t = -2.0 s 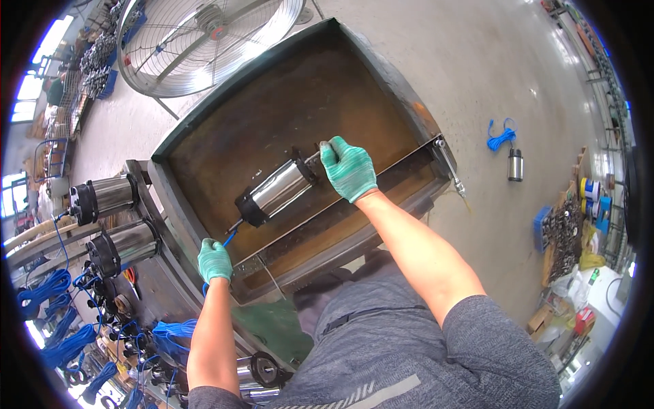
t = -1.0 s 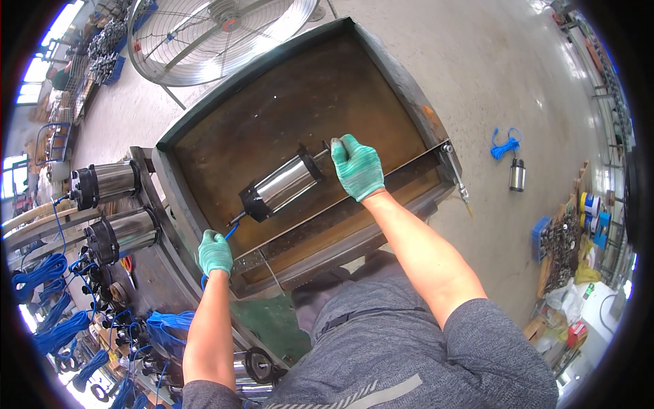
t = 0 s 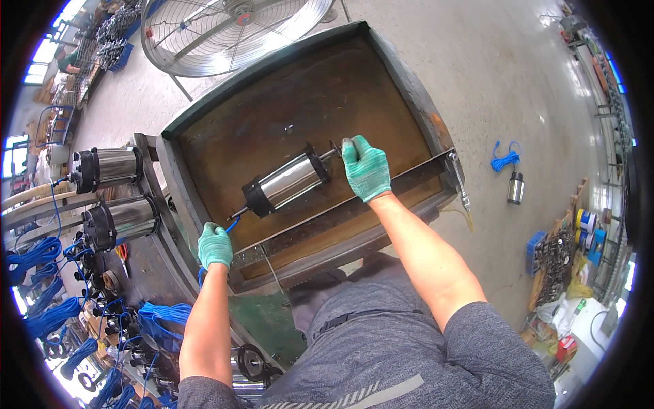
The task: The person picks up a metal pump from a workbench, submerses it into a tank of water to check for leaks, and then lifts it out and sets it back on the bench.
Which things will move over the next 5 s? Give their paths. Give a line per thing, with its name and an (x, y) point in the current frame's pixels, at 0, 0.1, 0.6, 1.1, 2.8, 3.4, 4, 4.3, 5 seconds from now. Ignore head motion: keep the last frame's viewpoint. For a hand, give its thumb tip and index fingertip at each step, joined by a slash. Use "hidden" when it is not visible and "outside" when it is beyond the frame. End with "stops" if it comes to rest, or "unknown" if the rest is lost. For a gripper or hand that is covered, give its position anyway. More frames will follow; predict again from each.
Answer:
steel pump with black end caps: (285, 182) (284, 182) (286, 182) (285, 181) (287, 184) (276, 187) (256, 281) (287, 278) (295, 259)
thin metal hook: hidden hidden hidden hidden (343, 146) (336, 144) (349, 257) (372, 259) (405, 270)
metal tube fitting: (238, 214) (238, 213) (239, 213) (238, 213) (244, 211) (226, 210) (203, 292) (230, 291) (229, 288)
T-handled metal valve fitting: (330, 152) (329, 152) (331, 152) (331, 151) (334, 151) (329, 157) (330, 250) (355, 254) (367, 227)
left hand: (218, 227)/(217, 228) (218, 227)/(217, 228) (217, 227)/(218, 228) (218, 228)/(219, 228) (226, 220)/(227, 219) (193, 222)/(196, 215) (148, 316)/(150, 296) (179, 314)/(179, 296) (268, 320)/(266, 310)
right hand: (346, 139)/(351, 150) (346, 139)/(351, 150) (346, 139)/(352, 149) (347, 140)/(352, 149) (350, 115)/(348, 127) (331, 91)/(328, 108) (393, 192)/(369, 203) (400, 212)/(384, 220) (415, 267)/(403, 257)

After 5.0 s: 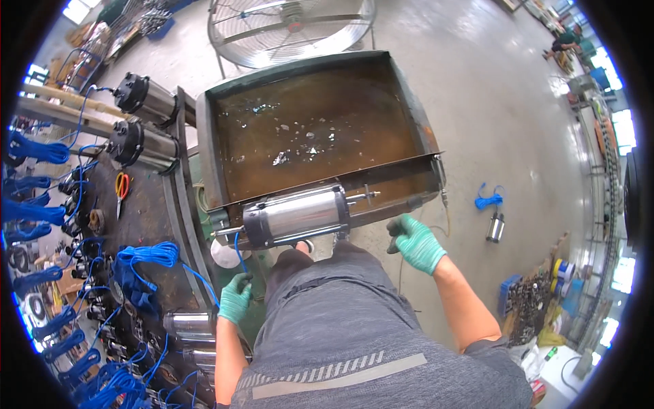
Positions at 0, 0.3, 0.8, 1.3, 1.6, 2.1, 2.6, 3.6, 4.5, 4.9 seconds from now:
thin metal hook: (392, 239) (404, 233) hidden hidden hidden hidden hidden hidden hidden hidden
metal tube fitting: (228, 231) (228, 231) (228, 231) (237, 230) (235, 231) (238, 232) (236, 231) (239, 231) stops
left hand: (250, 285)/(250, 275) (244, 265)/(240, 262) (216, 225)/(215, 222) (230, 220)/(235, 230) (229, 221)/(239, 226) (233, 232)/(236, 231) (231, 231)/(231, 224) (236, 249)/(236, 224) (237, 219)/(246, 228) (240, 224)/(245, 228)
right hand: (401, 237)/(391, 228) (413, 229)/(413, 224) (416, 203)/(421, 198) (370, 206)/(377, 204) (371, 206)/(374, 194) (376, 201)/(377, 196) (371, 188)/(377, 202) (375, 195)/(371, 193) stops

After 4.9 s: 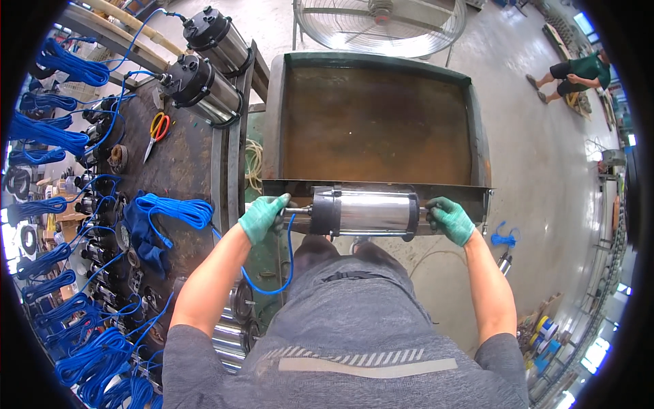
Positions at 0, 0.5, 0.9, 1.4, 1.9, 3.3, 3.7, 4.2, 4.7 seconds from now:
steel pump with black end caps: (365, 213) (365, 212) (366, 211) (370, 212) (357, 208) (368, 212) (369, 212) (363, 216) (237, 242)
coiled blue power cable: (175, 210) (175, 210) (175, 210) (175, 210) (175, 210) (177, 208) (154, 228) hidden hidden
metal tube fitting: (294, 211) (267, 191) stops
left hand: (292, 202)/(293, 207) (252, 191)/(248, 185) (306, 219)/(298, 205) (322, 226)/(299, 204) (316, 224)/(296, 203) (196, 202)/(197, 214) (154, 233)/(162, 228) unknown
right hand: (433, 210)/(428, 205) (435, 204)/(428, 203) (428, 217)/(424, 201) (433, 195)/(421, 207) (432, 211)/(427, 206) (416, 206)/(415, 200) (414, 208)/(414, 194) (415, 204)/(410, 196) (287, 223)/(286, 227)

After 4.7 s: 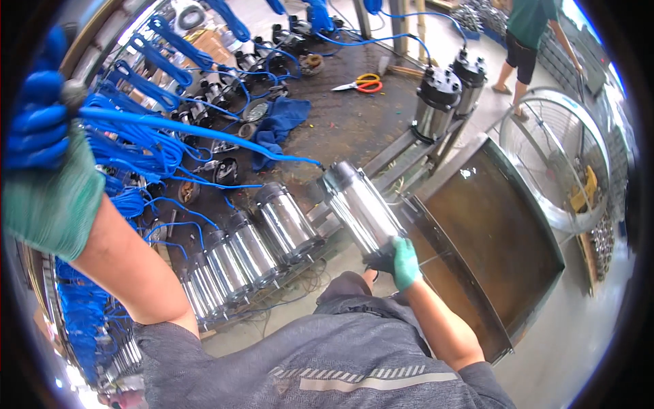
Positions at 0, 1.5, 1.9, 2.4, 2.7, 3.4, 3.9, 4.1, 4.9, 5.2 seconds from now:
steel pump with black end caps: (363, 212) (330, 196) stops
steel pump with black end caps: (436, 103) (436, 103) (436, 103) (436, 103) (427, 108) (364, 151) (355, 152) (381, 180) (440, 279) (433, 283)
coiled blue power cable: (36, 118) (163, 77) (183, 82) (185, 72) stops
right hand: (395, 237)/(388, 239) (437, 246)/(427, 252) (453, 257)/(444, 259) (466, 305)/(456, 304) (456, 327)/(445, 325) (421, 197)/(422, 196) (408, 156)/(410, 160) (445, 185)/(441, 190) (473, 298)/(467, 301) (473, 300)/(467, 304)

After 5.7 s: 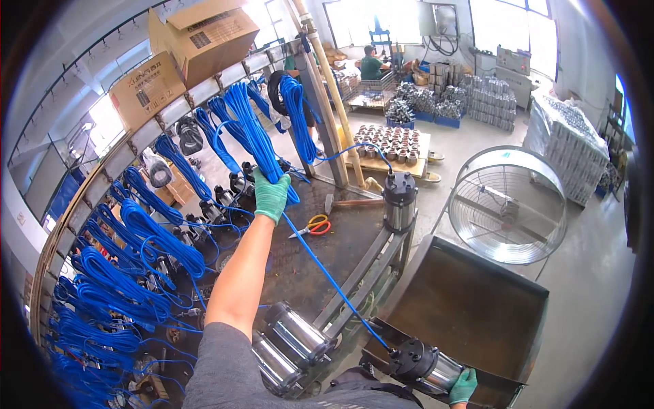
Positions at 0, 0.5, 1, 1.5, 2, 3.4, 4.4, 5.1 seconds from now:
steel pump with black end caps: (429, 369) (428, 376) (420, 375) (427, 373) (426, 375) (408, 357) (408, 353) (407, 352)
coiled blue power cable: (260, 143) (284, 230) (320, 281) stops
left hand: (288, 178)/(274, 168) (306, 256)/(298, 250) (386, 352)/(387, 346) (388, 351)/(383, 347) (377, 374)/(373, 370) (394, 353)/(384, 337) (395, 349)/(381, 333) (390, 347)/(377, 331)
right hand: (466, 371)/(464, 371) (468, 373)/(464, 377) (466, 372)/(463, 374) (472, 374)/(470, 379) (469, 375)/(474, 371) (501, 408)/(505, 404) (465, 379)/(467, 375) (468, 375)/(462, 378)

